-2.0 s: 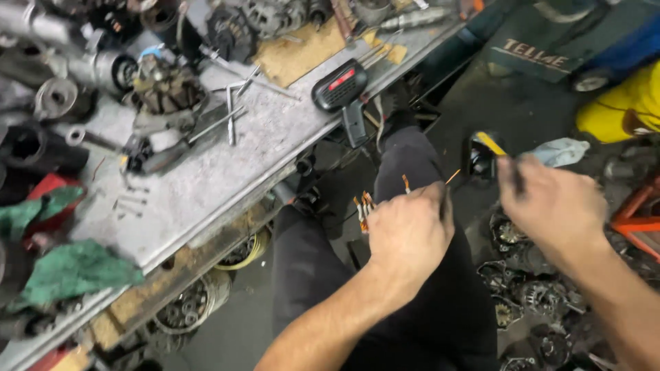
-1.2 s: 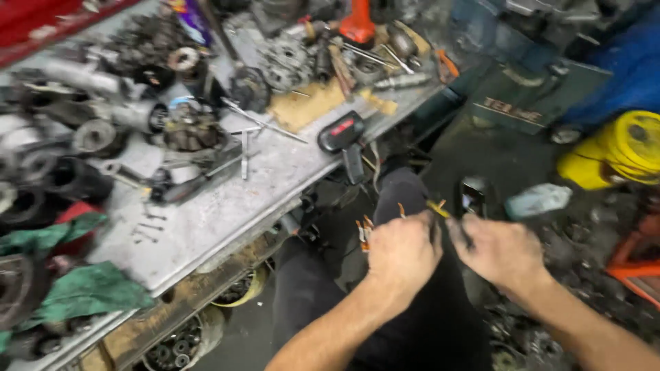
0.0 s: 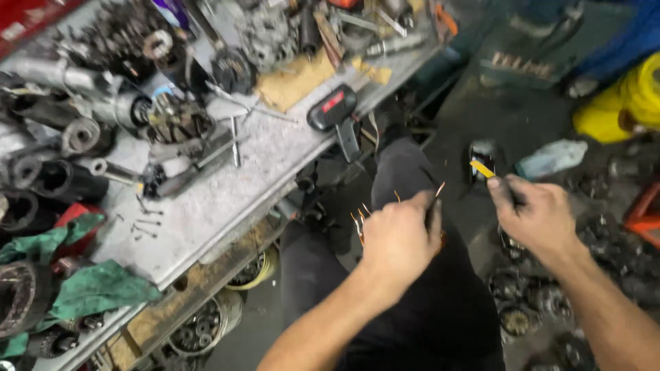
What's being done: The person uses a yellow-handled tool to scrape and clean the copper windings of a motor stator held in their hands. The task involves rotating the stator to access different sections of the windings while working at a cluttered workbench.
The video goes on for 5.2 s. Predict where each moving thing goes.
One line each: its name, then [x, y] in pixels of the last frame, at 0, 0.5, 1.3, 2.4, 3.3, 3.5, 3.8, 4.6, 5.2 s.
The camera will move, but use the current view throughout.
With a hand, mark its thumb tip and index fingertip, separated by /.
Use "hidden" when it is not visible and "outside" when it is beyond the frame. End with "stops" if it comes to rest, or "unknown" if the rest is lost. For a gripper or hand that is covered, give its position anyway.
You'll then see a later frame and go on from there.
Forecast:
copper-wound motor stator ring: [404, 231] [419, 229] [412, 227] [406, 219] [403, 220] [402, 217] [401, 216] [420, 217] [415, 225]
yellow scraper blade tool: [491, 177] [483, 191] [461, 186] [510, 178] [470, 198] [495, 175] [468, 196] [500, 193] [528, 181]
left hand: [434, 209]/[424, 213] [425, 202]/[434, 193] [433, 201]/[442, 193] [454, 218]/[450, 212] [454, 213]/[449, 209] [445, 217]/[447, 202] [444, 216]/[445, 204] [464, 231]/[467, 200] [460, 235]/[460, 205]
right hand: [498, 185]/[505, 189] [484, 204]/[482, 199] [470, 189]/[486, 197] [516, 200]/[520, 199] [480, 203]/[503, 221] [508, 209]/[514, 205] [482, 195]/[505, 216] [507, 206]/[523, 222] [532, 186]/[551, 207]

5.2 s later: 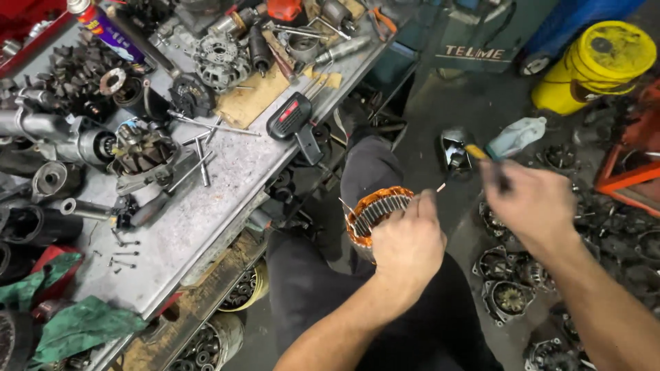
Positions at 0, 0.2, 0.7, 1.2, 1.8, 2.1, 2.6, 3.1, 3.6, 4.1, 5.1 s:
copper-wound motor stator ring: [382, 216] [379, 219] [379, 220] [379, 216] [358, 218] [345, 216] [338, 215] [338, 216] [344, 215] [345, 214] [351, 213]
yellow scraper blade tool: [485, 161] [459, 177] [466, 168] [448, 180] [400, 170] [381, 172] [363, 161] [358, 163] [362, 160] [369, 166] [374, 163]
left hand: [424, 220]/[421, 192] [428, 216]/[422, 192] [429, 218]/[423, 191] [431, 209]/[423, 189] [361, 191]/[371, 184] [351, 185]/[356, 182] [337, 176]/[346, 176] [335, 178]/[343, 175] [342, 182]/[350, 178] [343, 184]/[350, 184] [344, 187]/[349, 178]
right hand: [489, 165]/[510, 183] [465, 185]/[477, 193] [471, 176]/[484, 189] [457, 184]/[470, 195] [406, 176]/[407, 165] [385, 166]/[397, 170] [363, 154]/[384, 157] [360, 156]/[382, 159] [370, 154]/[397, 159] [375, 161]/[397, 164] [381, 162]/[397, 164]

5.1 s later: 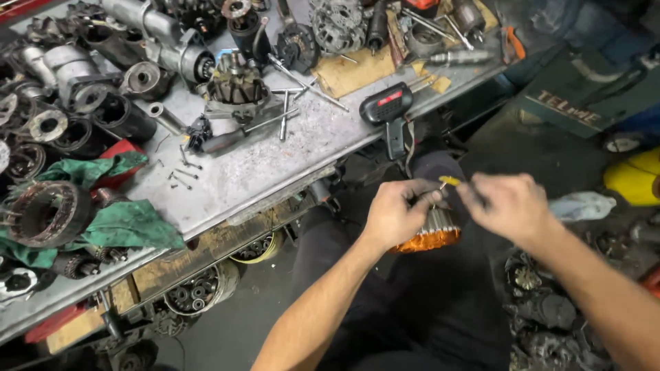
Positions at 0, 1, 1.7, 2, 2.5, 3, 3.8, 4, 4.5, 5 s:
copper-wound motor stator ring: [429, 227] [434, 239] [438, 231] [429, 236] [437, 240] [465, 232] [473, 242] [475, 244] [468, 248] [444, 241]
yellow scraper blade tool: [458, 184] [494, 200] [498, 190] [497, 213] [491, 235] [513, 236] [500, 193] [516, 184] [512, 191] [489, 201]
left hand: [433, 199]/[439, 192] [460, 221]/[466, 212] [456, 211]/[465, 203] [434, 217]/[459, 182] [446, 224]/[457, 189] [458, 195]/[459, 186] [477, 212]/[477, 199] [478, 212]/[478, 200] [476, 210]/[477, 207] [451, 201]/[459, 203]
right hand: [466, 186]/[482, 194] [503, 204]/[525, 221] [507, 195]/[530, 215] [480, 252]/[486, 215] [443, 266]/[470, 234] [458, 271]/[481, 232] [506, 198]/[514, 205] [532, 193]/[558, 207] [529, 202]/[553, 208] [496, 199]/[523, 204]

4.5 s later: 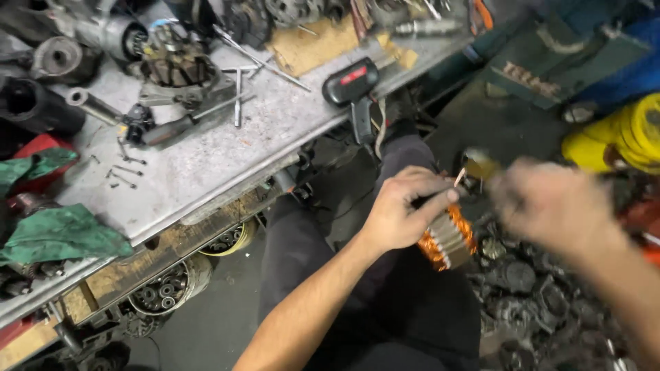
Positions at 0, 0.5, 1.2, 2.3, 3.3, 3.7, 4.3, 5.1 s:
copper-wound motor stator ring: [445, 236] [420, 229] [434, 231] [462, 238] [430, 225] [410, 224] [395, 232] [398, 235]
yellow scraper blade tool: [487, 173] [464, 184] [457, 169] [488, 153] [475, 214] [441, 243] [440, 162] [409, 178]
left hand: [453, 196]/[454, 193] [428, 188]/[435, 189] [434, 189]/[436, 183] [455, 198]/[454, 187] [421, 177]/[430, 163] [408, 175]/[415, 161] [389, 182]/[400, 184] [394, 188]/[401, 185]
right hand: [504, 184]/[527, 190] [471, 182]/[498, 186] [466, 171]/[500, 176] [503, 163]/[540, 178] [454, 266]/[467, 210] [415, 270]/[425, 243] [449, 172]/[455, 168] [417, 177]/[437, 177]

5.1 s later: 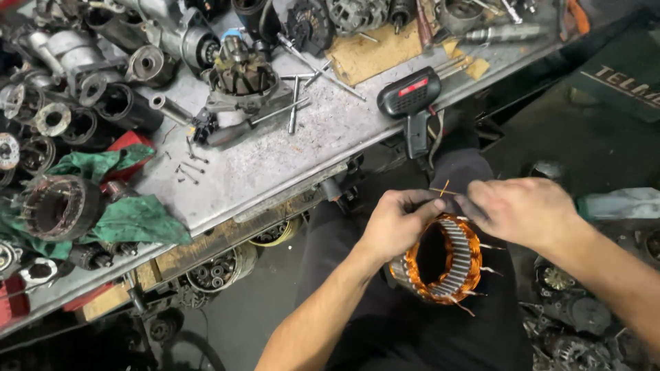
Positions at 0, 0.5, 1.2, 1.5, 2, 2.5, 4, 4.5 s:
copper-wound motor stator ring: [437, 257] [441, 258] [449, 265] [447, 269] [442, 254] [428, 246] [449, 265] [447, 265]
yellow scraper blade tool: [457, 196] [467, 193] [485, 195] [511, 170] [504, 159] [480, 162] [476, 200] [480, 199]
left hand: [438, 207]/[447, 204] [442, 205]/[450, 201] [457, 216]/[461, 211] [456, 221]/[461, 217] [457, 202]/[463, 202] [431, 195]/[440, 195] [449, 222]/[456, 212] [448, 221]/[450, 216]
right hand: [466, 195]/[490, 198] [477, 193]/[499, 192] [505, 197]/[525, 194] [528, 177]/[561, 184] [518, 168]/[543, 175] [493, 165]/[514, 172] [491, 204]/[515, 204] [488, 204]/[514, 200]

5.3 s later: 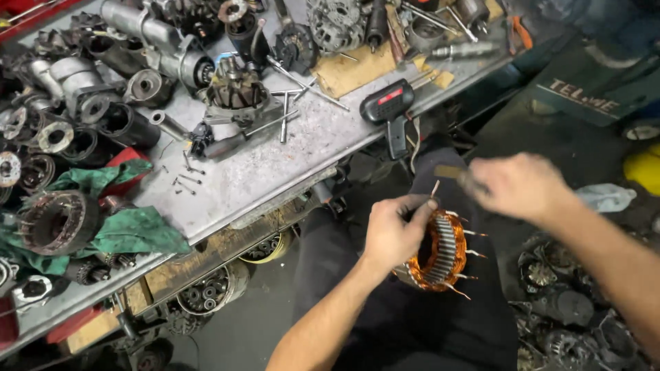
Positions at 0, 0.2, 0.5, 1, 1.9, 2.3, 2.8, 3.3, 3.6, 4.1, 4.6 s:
copper-wound motor stator ring: [431, 249] [431, 250] [425, 250] [423, 251] [419, 242] [419, 246] [426, 243] [424, 242] [426, 246] [411, 226] [452, 172]
yellow scraper blade tool: [456, 174] [452, 188] [480, 175] [470, 202] [433, 198] [435, 174] [439, 177] [444, 160] [468, 135] [505, 199] [515, 193]
left hand: [429, 207]/[431, 203] [430, 208]/[436, 205] [423, 204]/[432, 204] [420, 207]/[428, 187] [413, 198]/[423, 198] [416, 201]/[422, 201] [419, 197]/[420, 197] [420, 196]/[421, 195] [420, 198]/[419, 202] [402, 197]/[401, 181] [463, 143]/[463, 125]
right hand: [469, 182]/[490, 181] [467, 194]/[482, 192] [490, 183]/[497, 172] [468, 218]/[463, 220] [444, 203]/[454, 200] [444, 172]/[469, 171] [449, 175]/[471, 171] [454, 163]/[476, 167] [477, 144]/[496, 150] [505, 211]/[495, 217] [481, 206]/[485, 203]

